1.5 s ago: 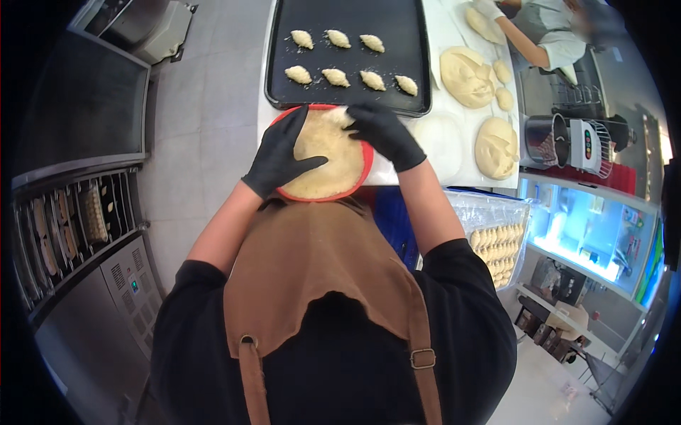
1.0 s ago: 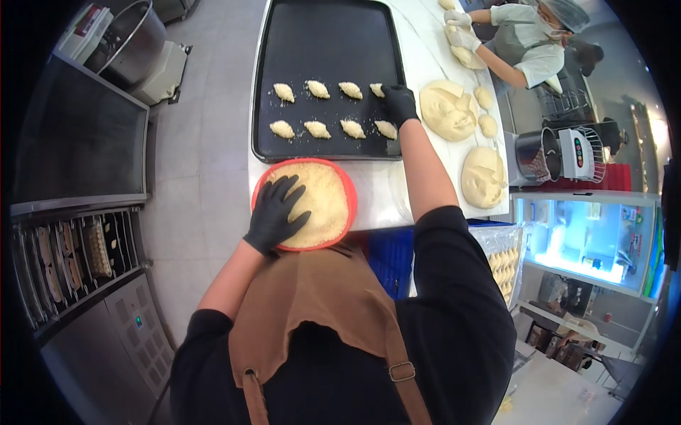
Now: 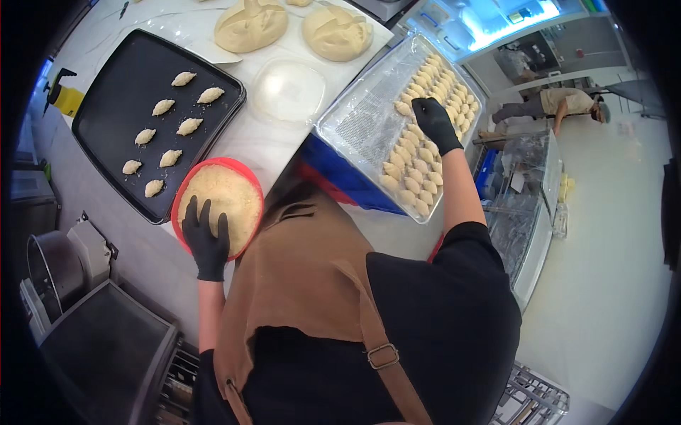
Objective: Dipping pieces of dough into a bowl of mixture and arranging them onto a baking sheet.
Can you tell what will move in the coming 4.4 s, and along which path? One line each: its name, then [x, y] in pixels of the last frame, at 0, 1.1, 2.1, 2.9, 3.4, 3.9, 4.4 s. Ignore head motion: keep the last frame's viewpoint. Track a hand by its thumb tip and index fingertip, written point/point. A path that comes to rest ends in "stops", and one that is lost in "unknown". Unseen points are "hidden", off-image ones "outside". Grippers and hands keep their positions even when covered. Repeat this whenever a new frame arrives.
small crescent dough roll: [405, 108] [213, 189] [213, 198] [208, 216] [162, 170] [114, 146] [111, 148]
left hand: [220, 218]/[207, 202] [214, 215]/[201, 199] [206, 223]/[186, 206] [219, 218]/[204, 210] [232, 220]/[207, 205] [232, 218]/[214, 206] [237, 222]/[223, 209]
right hand: [412, 108]/[412, 103] [215, 191]/[208, 178] [212, 188]/[213, 188] [213, 197]/[210, 189] [170, 154]/[168, 157] [116, 142]/[121, 136] [113, 144]/[117, 134]

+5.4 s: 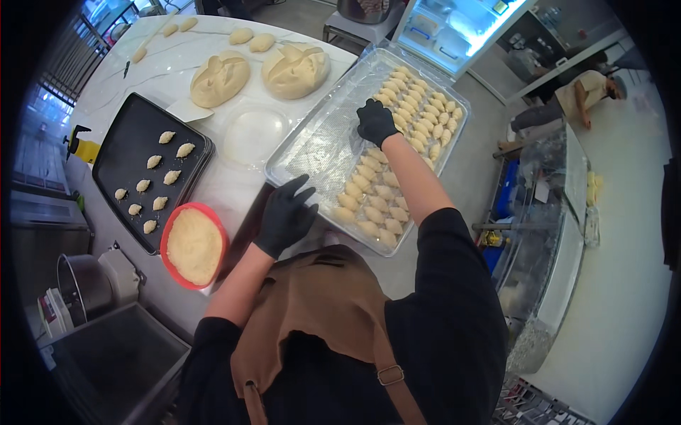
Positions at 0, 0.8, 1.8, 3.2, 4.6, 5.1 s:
small crescent dough roll: [372, 105] [441, 165] [256, 197] [200, 233] [198, 228] [195, 251]
small crescent dough roll: hidden [370, 119] [168, 233] [162, 283] hidden [171, 286]
left hand: [310, 209]/[312, 191] [375, 128]/[364, 113] [179, 229]/[177, 221] [164, 276]/[166, 274] [194, 255]/[173, 235] [169, 277]/[159, 272]
right hand: [363, 125]/[363, 114] [443, 176]/[437, 162] [262, 201]/[253, 192] [206, 247]/[200, 233] [203, 228]/[196, 229] [200, 255]/[188, 252]

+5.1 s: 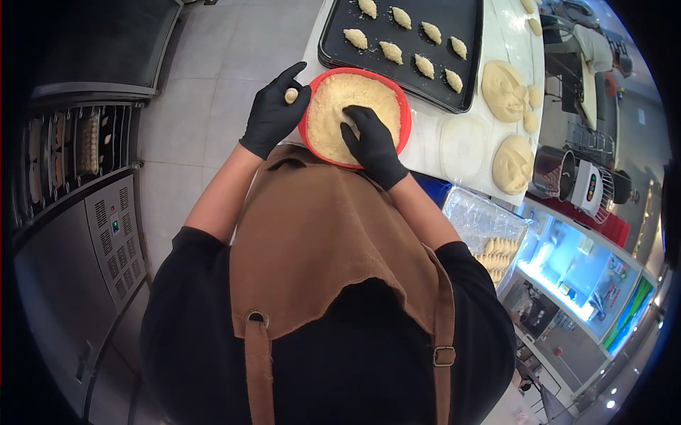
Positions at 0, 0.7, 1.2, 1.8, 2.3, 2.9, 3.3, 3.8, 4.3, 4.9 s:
small crescent dough roll: [350, 120] [349, 122] [355, 113] [359, 113] [355, 107] [356, 113] [365, 104] outside outside outside
small crescent dough roll: [291, 96] [288, 98] [308, 109] [329, 112] [327, 109] [329, 116] [332, 110] [330, 111] [328, 112] [377, 111]
left hand: [305, 93]/[303, 70] [301, 97]/[301, 76] [318, 108]/[327, 84] [344, 125]/[350, 104] [346, 122]/[350, 105] [343, 127]/[348, 108] [348, 118]/[350, 96] [348, 138]/[352, 119] [346, 113]/[353, 102] [331, 61]/[352, 62]
right hand: [346, 128]/[345, 110] [336, 137]/[340, 113] [369, 107]/[362, 105] [376, 110]/[365, 110] [366, 119]/[375, 97] [364, 125]/[384, 99] [384, 103]/[375, 96] outside [413, 7]/[410, 9] [385, 114]/[370, 108]

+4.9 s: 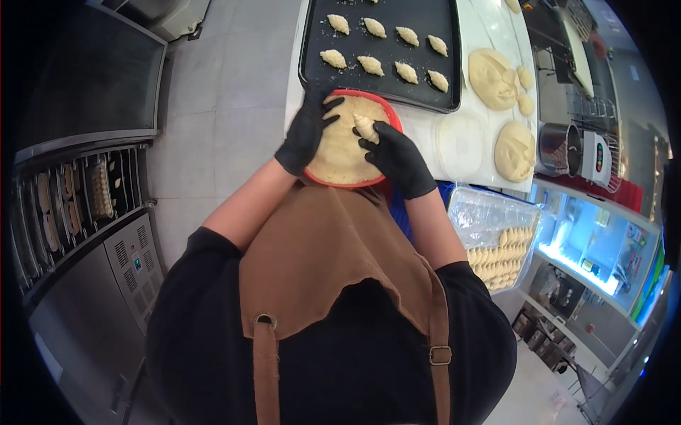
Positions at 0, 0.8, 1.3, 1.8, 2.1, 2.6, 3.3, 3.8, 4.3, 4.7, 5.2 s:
small crescent dough roll: [366, 129] [357, 139] [352, 145] [360, 135] [358, 138] [341, 138] [357, 129] [414, 5] [406, 2] [406, 2] [411, 6]
left hand: [313, 87]/[335, 83] [295, 105]/[307, 94] [307, 111]/[313, 99] [333, 141]/[343, 106] [340, 143]/[346, 109] [344, 149]/[344, 131] [349, 147]/[354, 113] [343, 167]/[349, 144] [341, 164]/[344, 142] stops
right hand: [374, 130]/[359, 126] [343, 160]/[351, 128] [346, 153]/[349, 133] [364, 148]/[357, 131] [368, 158]/[356, 134] [353, 151]/[353, 121] [371, 124]/[361, 120] [421, 5]/[416, 4] [403, 5]/[411, 3] [394, 3]/outside [365, 1]/outside

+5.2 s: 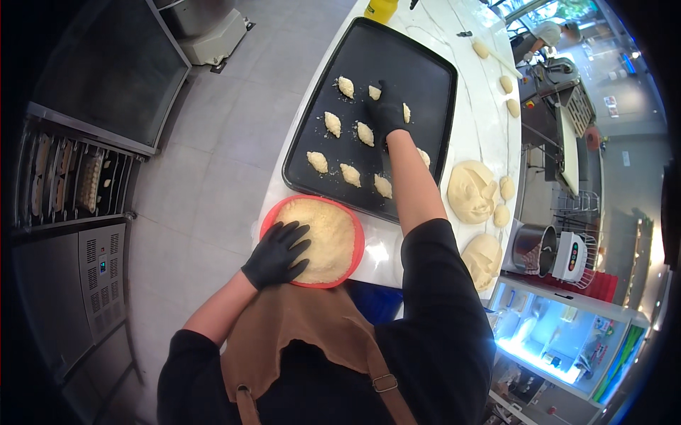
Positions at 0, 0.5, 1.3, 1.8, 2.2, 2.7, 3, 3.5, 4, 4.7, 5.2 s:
small crescent dough roll: hidden hidden hidden hidden [453, 340] [457, 313] [404, 282] [361, 260] [339, 240] [333, 245] [329, 248]
left hand: [302, 261]/[307, 243] [303, 261]/[307, 243] [298, 258]/[306, 238] [316, 253]/[341, 235] [319, 257]/[333, 237] [322, 254]/[335, 238] [331, 261]/[347, 248] [325, 250]/[335, 229] [312, 230]/[322, 218] [306, 209]/[315, 211] [313, 241]/[325, 225]
right hand: [368, 98]/[378, 84] [377, 96]/[390, 79] [397, 113]/[411, 109] [454, 317]/[459, 318] [449, 337]/[456, 338] [446, 314]/[455, 307] [415, 281]/[403, 265] [369, 259]/[362, 242] [340, 242]/[344, 227] [301, 262]/[308, 241] [339, 237]/[330, 236]

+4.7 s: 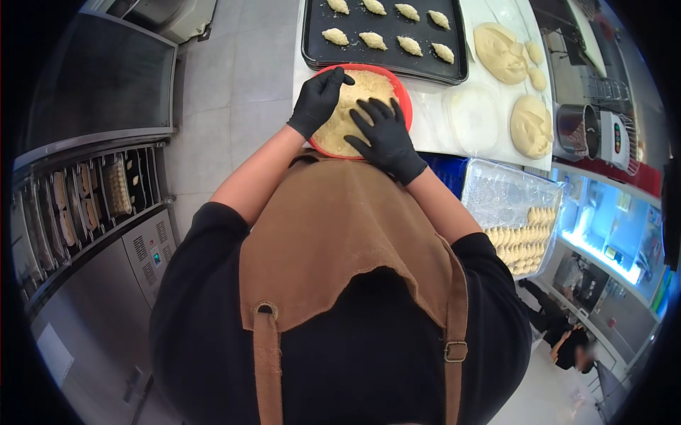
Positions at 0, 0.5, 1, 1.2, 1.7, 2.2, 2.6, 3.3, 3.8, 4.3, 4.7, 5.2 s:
small crescent dough roll: [377, 101] [373, 104] [358, 105] [356, 103] outside stops
small crescent dough roll: hidden hidden hidden hidden hidden hidden hidden hidden [534, 217] [480, 137] [367, 109] [372, 112]
left hand: [338, 79]/[348, 81] [355, 104]/[362, 82] [352, 126]/[355, 93] [360, 120]/[356, 83] [358, 134]/[357, 105] [355, 133]/[358, 105] [355, 137]/[370, 102] [371, 132]/[380, 101] [360, 134]/[368, 106] [366, 129]/[377, 116] [325, 84]/[335, 74] [330, 84]/[339, 75]
right hand: [349, 138]/[350, 111] [381, 97]/[372, 102] [375, 98]/[368, 105] [374, 99]/[366, 100] outside [452, 1]/[451, 6] [521, 180]/[529, 182] [526, 217]/[531, 212] [531, 219]/[536, 217] [488, 140]/[482, 125] [347, 127]/[356, 107] [356, 131]/[362, 109]

